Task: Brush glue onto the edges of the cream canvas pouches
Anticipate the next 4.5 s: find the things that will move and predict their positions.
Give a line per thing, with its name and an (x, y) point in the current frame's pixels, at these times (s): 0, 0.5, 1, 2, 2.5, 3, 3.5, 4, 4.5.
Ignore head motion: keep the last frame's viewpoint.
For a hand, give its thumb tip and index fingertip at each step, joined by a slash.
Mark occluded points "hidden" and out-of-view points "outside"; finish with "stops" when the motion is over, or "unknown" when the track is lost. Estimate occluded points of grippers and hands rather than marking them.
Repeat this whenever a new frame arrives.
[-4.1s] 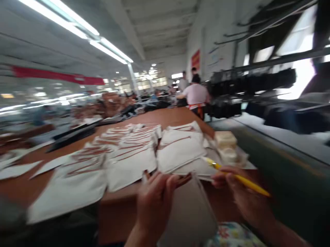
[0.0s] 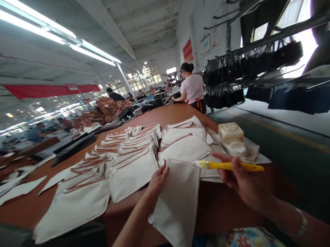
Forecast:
yellow glue brush: (227, 166) (222, 147) (234, 154) (263, 179) (253, 170) (237, 165) (245, 147) (282, 151) (284, 156)
cream canvas pouch with brown zip: (176, 200) (204, 202) (228, 213) (185, 192) (167, 200) (147, 149) (160, 155) stops
cream canvas pouch with brown zip: (186, 149) (186, 149) (186, 149) (186, 149) (186, 149) (186, 149) (185, 154) (186, 152) (179, 161)
left hand: (172, 169)/(173, 166) (184, 179)/(184, 169) (200, 191)/(202, 180) (206, 214)/(214, 208) (159, 207)/(157, 197) (146, 149)/(145, 147) (189, 133)/(186, 135) (183, 132)/(181, 132) (179, 141)/(176, 144)
right hand: (233, 160)/(214, 156) (216, 140)/(218, 146) (223, 146)/(228, 153) (245, 170)/(254, 180) (238, 167)/(243, 174) (231, 159)/(233, 160) (250, 138)/(245, 145) (285, 142)/(278, 149) (287, 148)/(280, 156)

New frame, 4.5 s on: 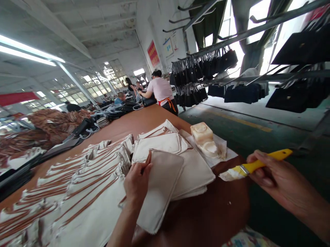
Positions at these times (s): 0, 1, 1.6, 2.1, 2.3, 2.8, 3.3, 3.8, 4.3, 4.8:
yellow glue brush: (255, 165) (226, 150) (223, 156) (240, 150) (230, 167) (269, 152) (282, 148) (217, 152) (207, 150) (226, 151)
cream canvas pouch with brown zip: (155, 187) (173, 178) (188, 207) (191, 221) (181, 227) outside (173, 209) (181, 193) (199, 208) (215, 242)
left hand: (149, 164)/(147, 167) (171, 158)/(171, 160) (189, 175)/(189, 178) (201, 197)/(201, 197) (205, 208)/(205, 206) (207, 205)/(207, 217) (154, 184)/(155, 208) (174, 166)/(172, 169) (191, 182)/(192, 186) (206, 205)/(205, 207)
right hand: (256, 155)/(252, 164) (222, 150)/(219, 151) (217, 152)/(217, 156) (230, 149)/(228, 153) (227, 159)/(229, 166) (264, 142)/(260, 151) (283, 135)/(286, 146) (215, 146)/(216, 151) (204, 146)/(206, 152) (222, 146)/(224, 153)

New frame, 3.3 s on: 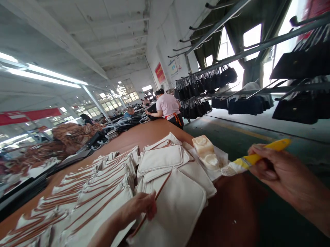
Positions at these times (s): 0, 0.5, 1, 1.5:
yellow glue brush: (255, 158) (211, 163) (202, 160) (215, 161)
cream canvas pouch with brown zip: (170, 209) (183, 204) (194, 213) (203, 236)
left hand: (157, 190)/(157, 213) (177, 177)/(174, 180) (189, 190)/(190, 194) (199, 208)/(199, 211)
right hand: (255, 148)/(259, 157) (209, 157)/(211, 162) (198, 157)/(201, 162) (210, 156)/(214, 163)

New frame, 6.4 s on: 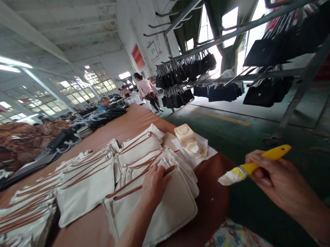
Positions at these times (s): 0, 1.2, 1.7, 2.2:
yellow glue brush: (255, 165) (185, 175) (193, 182) (204, 193)
stack of cream canvas pouches: (155, 182) (138, 212) stops
cream canvas pouch with brown zip: (155, 209) outside outside outside
left hand: (168, 177)/(167, 174) (168, 215)/(174, 200) (172, 239)/(167, 233) outside
right hand: (251, 157)/(249, 159) (184, 170)/(190, 175) unknown

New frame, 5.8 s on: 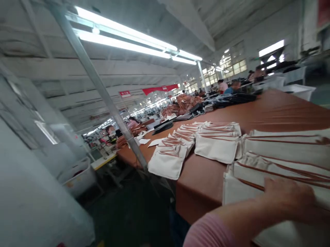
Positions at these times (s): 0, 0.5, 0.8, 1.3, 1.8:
cream canvas pouch with brown zip: (289, 215) (282, 218) (291, 230) (302, 234) (312, 242)

